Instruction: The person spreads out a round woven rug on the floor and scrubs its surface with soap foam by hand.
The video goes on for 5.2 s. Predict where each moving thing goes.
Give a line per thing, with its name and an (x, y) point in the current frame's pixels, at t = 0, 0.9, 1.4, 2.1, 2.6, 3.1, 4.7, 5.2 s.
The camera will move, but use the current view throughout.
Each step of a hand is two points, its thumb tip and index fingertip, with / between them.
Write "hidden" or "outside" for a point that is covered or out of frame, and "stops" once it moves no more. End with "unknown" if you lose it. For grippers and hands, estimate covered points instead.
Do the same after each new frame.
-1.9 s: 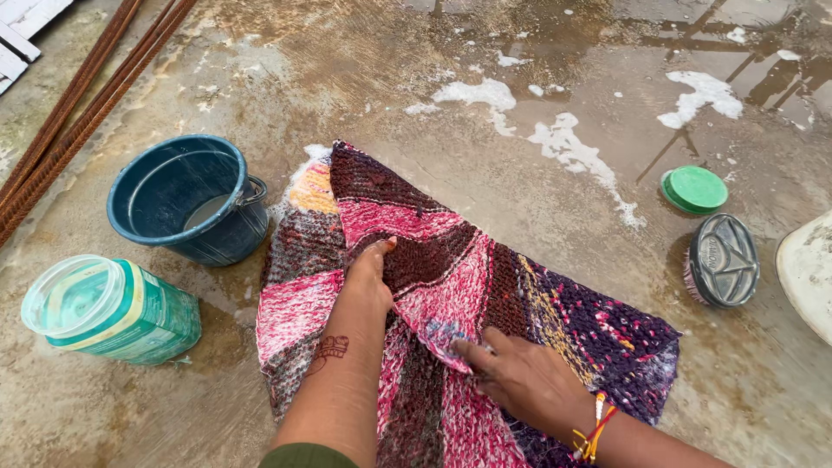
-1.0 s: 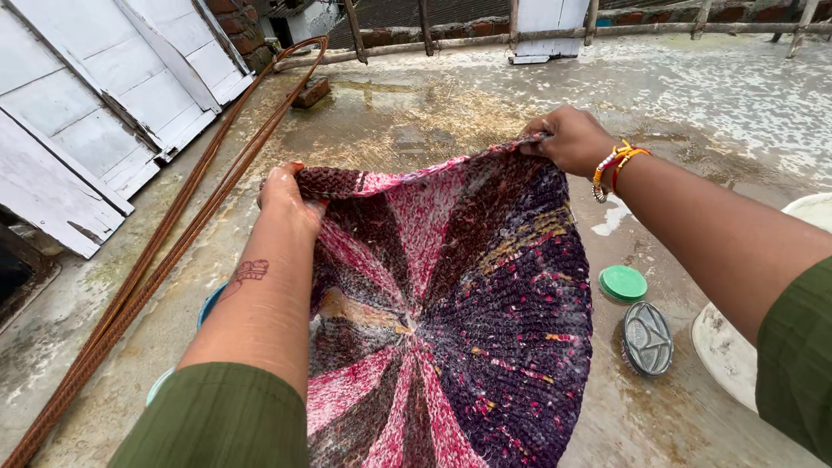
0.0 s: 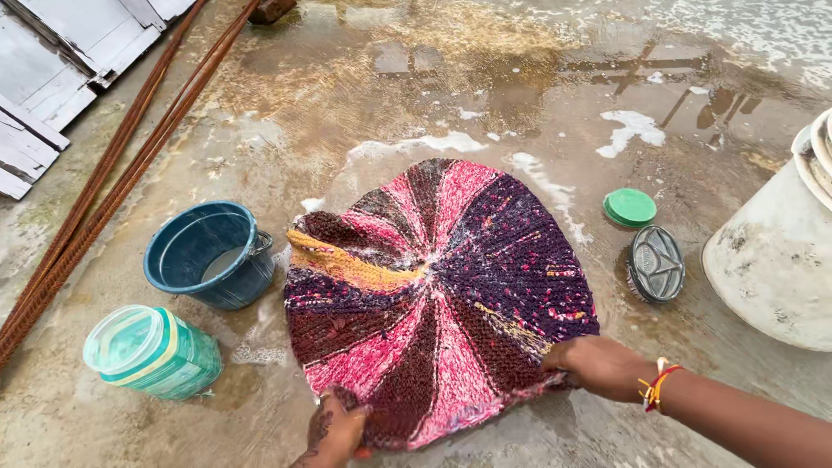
round multicolored woven rug: (432, 273) (439, 291) (441, 285) (450, 295) stops
left hand: (369, 404)/(347, 392) (325, 359)/(309, 371) (299, 392)/(272, 391) (422, 286)/(397, 256) (418, 276)/(388, 253) (407, 272)/(386, 254) (403, 273)/(386, 259) (392, 268)/(367, 251)
right hand: (568, 381)/(542, 372) (570, 416)/(550, 412) (570, 425)/(573, 413) (493, 303)/(495, 266) (453, 251)/(472, 228) (421, 293)/(415, 261) (416, 284)/(410, 272) (419, 285)/(405, 258)

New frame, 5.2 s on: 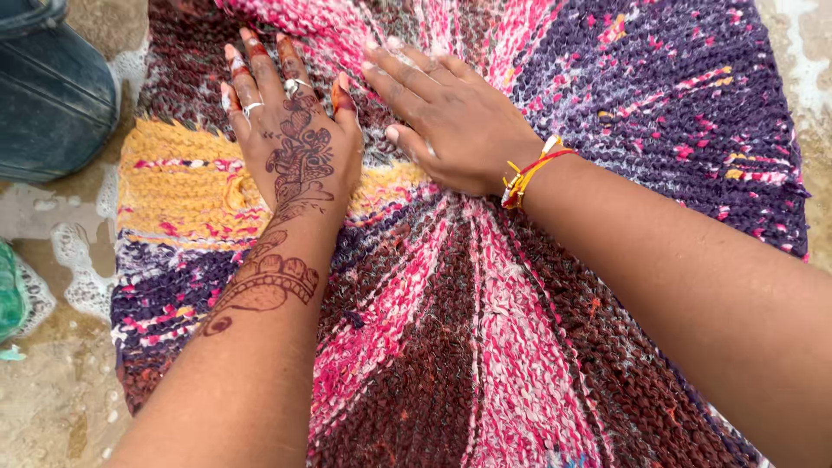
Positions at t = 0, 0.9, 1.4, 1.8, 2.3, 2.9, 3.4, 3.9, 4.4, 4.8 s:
round multicolored woven rug: (462, 195) (462, 195) (462, 195) (469, 163) (470, 159) (457, 121) (469, 176) stops
left hand: (343, 87)/(280, 38) (451, 163)/(393, 73) (375, 33)/outside outside (383, 56)/(328, 17) outside (406, 41)/outside (298, 124)/(241, 65) (474, 63)/(422, 2) (555, 156)/(534, 82)
right hand: (402, 138)/(373, 67) (513, 163)/(514, 83) (415, 12)/outside outside (467, 10)/outside outside (430, 10)/outside (364, 184)/(316, 123) (483, 51)/outside (560, 153)/(584, 87)

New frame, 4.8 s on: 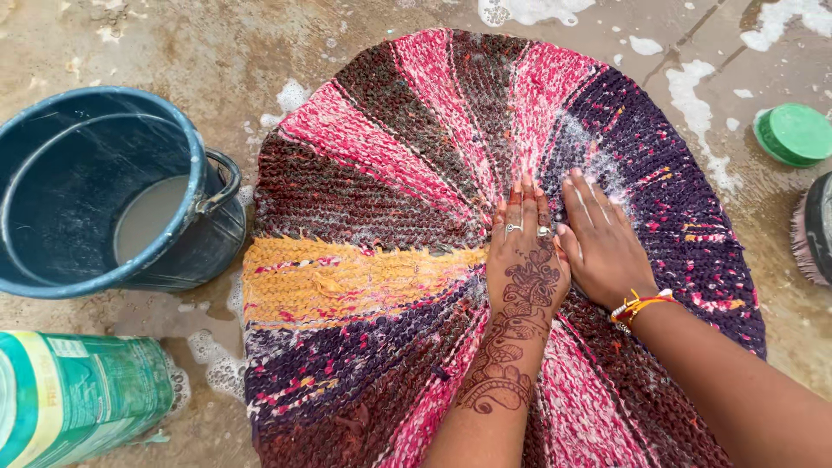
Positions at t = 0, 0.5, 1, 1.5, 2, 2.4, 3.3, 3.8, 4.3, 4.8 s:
left hand: (558, 235)/(533, 185) (447, 334)/(406, 290) (365, 263)/(319, 231) (447, 159)/(399, 138) (530, 168)/(515, 125) (332, 170)/(281, 151) (535, 158)/(511, 119) (488, 251)/(456, 208) (491, 284)/(454, 246) (451, 173)/(415, 135)
right hand: (562, 232)/(569, 183) (484, 388)/(462, 326) (406, 309)/(376, 259) (462, 160)/(465, 121) (592, 164)/(616, 126) (398, 211)/(385, 165) (543, 239)/(564, 194) (547, 239)/(562, 188) (540, 232)/(552, 180) (540, 144)/(547, 98)

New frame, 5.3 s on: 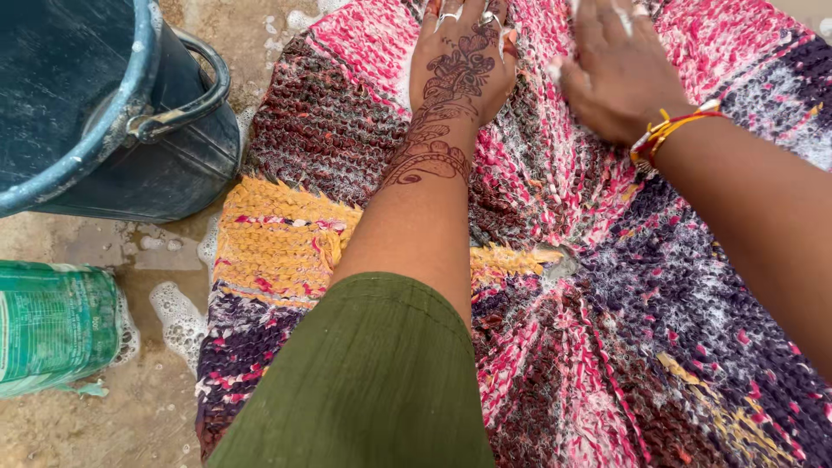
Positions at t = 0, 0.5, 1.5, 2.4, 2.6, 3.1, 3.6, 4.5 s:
left hand: (506, 38)/outside (395, 235)/(345, 181) (420, 102)/(360, 66) (450, 442)/(393, 375) (377, 312)/(307, 264) (338, 106)/(297, 61) (558, 302)/(517, 237) (352, 349)/(293, 302)
right hand: (554, 66)/(575, 5) (422, 311)/(414, 231) (504, 84)/(531, 30) outside/(546, 409) (411, 445)/(412, 357) (435, 135)/(448, 73) (574, 306)/(581, 235) (391, 405)/(360, 329)

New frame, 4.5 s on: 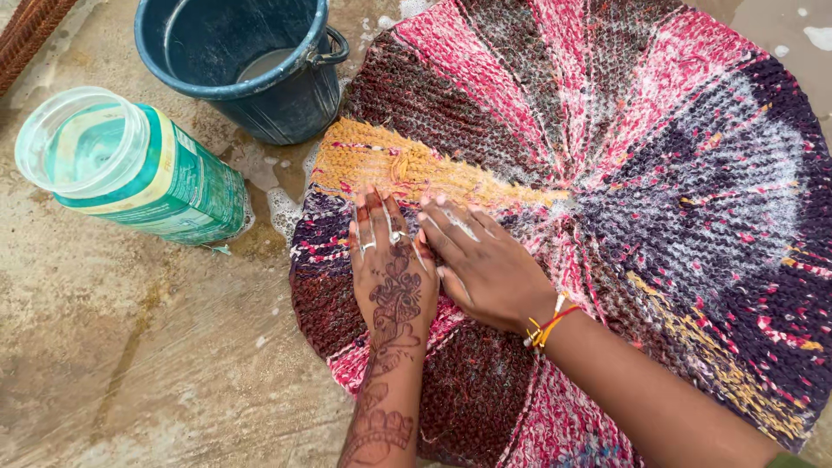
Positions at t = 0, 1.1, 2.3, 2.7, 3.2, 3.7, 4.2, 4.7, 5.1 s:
left hand: (416, 236)/(380, 193) (375, 262)/(329, 225) (462, 318)/(430, 266) (688, 420)/(653, 337) (423, 257)/(390, 207) (599, 321)/(587, 265) (416, 157)/(401, 134) (665, 238)/(647, 194) (505, 125)/(478, 86)
right hand: (442, 274)/(427, 216) (405, 298)/(388, 239) (495, 416)/(521, 349) (724, 379)/(755, 317) (439, 366)/(447, 299) (669, 310)/(719, 267) (455, 209)/(482, 145) (719, 229)/(781, 193) (509, 157)/(534, 108)

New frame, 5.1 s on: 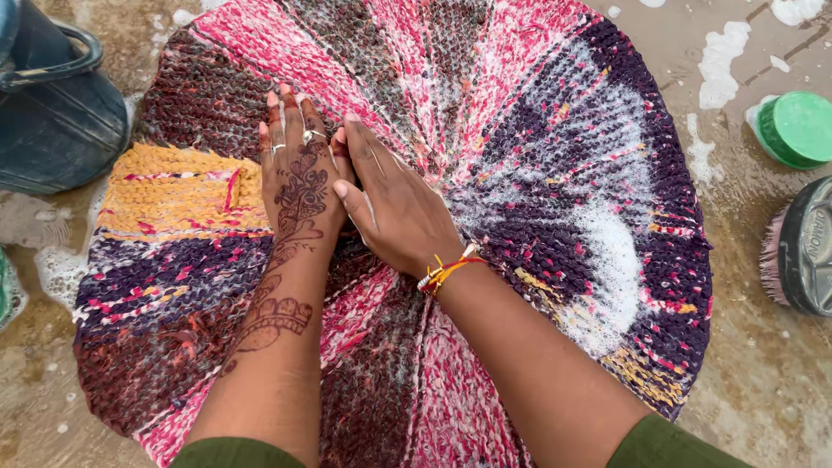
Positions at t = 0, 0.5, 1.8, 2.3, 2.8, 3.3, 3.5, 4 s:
left hand: (348, 134)/(305, 93) (580, 205)/(565, 144) (591, 185)/(576, 121) (563, 340)/(536, 274) (323, 346)/(247, 310) (487, 387)/(442, 319) (324, 351)/(259, 310) (538, 395)/(469, 331)
right hand: (345, 179)/(364, 115) (609, 159)/(664, 134) (608, 148)/(646, 102) (581, 353)/(644, 322) outside/(423, 390) (518, 367)/(559, 302) (356, 458)/(381, 369) (575, 321)/(604, 266)

